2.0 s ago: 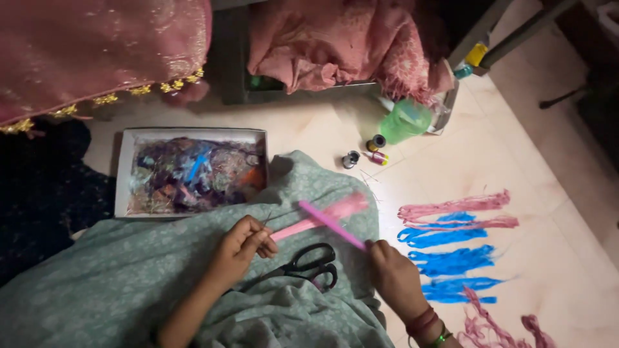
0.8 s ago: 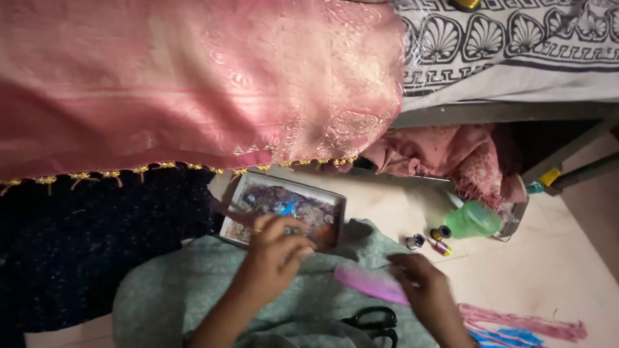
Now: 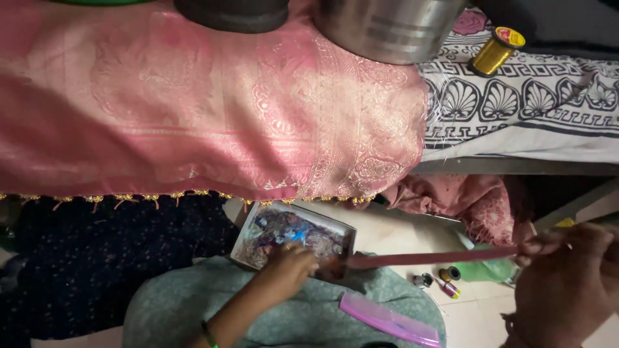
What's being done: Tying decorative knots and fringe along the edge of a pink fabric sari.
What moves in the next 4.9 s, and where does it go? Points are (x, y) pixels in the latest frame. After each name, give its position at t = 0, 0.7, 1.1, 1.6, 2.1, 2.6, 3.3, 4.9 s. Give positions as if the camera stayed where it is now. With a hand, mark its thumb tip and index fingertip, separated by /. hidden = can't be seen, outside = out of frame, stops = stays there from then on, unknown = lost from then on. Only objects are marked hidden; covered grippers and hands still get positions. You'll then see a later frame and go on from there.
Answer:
bundle of pink thread: (430, 257) (351, 235) (352, 240) (351, 243) (350, 244) (342, 236) (342, 246) (467, 259)
pink sari with gold beaded edge: (218, 106) (225, 113) (222, 116) (210, 113) (208, 114) (209, 116) (199, 111) (214, 118)
left hand: (317, 268)/(317, 256) (344, 227)/(345, 228) (347, 239)/(348, 235) (346, 240)/(346, 239) (347, 241)/(345, 242) (347, 239)/(344, 241) (342, 212)/(366, 211) (339, 244)/(341, 238)
right hand: (580, 233)/(555, 241) (366, 245)/(358, 224) (359, 241)/(360, 234) (356, 242)/(360, 233) (357, 244)/(359, 233) (357, 235)/(358, 223) (367, 212)/(367, 206) outside/(577, 339)

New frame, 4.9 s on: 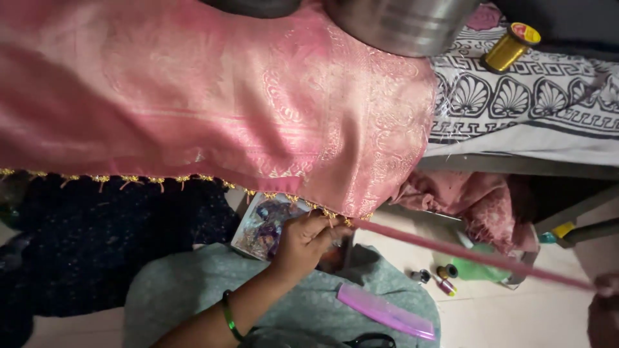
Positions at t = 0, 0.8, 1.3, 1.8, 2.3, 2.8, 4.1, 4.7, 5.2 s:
bundle of pink thread: (469, 254) (372, 244) (362, 231) (362, 236) (354, 242) (355, 242) (326, 275) (333, 281) (336, 250)
pink sari with gold beaded edge: (222, 99) (249, 107) (243, 103) (243, 108) (243, 105) (240, 108) (230, 99) (228, 95) (236, 97)
left hand: (342, 231)/(345, 226) (336, 245)/(341, 240) (346, 231)/(341, 230) (344, 235)/(354, 226) (343, 247)/(347, 242) (344, 239)/(346, 234) (333, 232)/(340, 238) (331, 241)/(340, 250) (328, 245)/(336, 249)
right hand: outside/(574, 338) (390, 223)/(386, 211) (374, 236)/(369, 224) (363, 242)/(371, 241) (359, 248)/(363, 241) (359, 248)/(363, 244) (328, 308)/(332, 287) (354, 234)/(344, 232) (355, 236)/(354, 229)

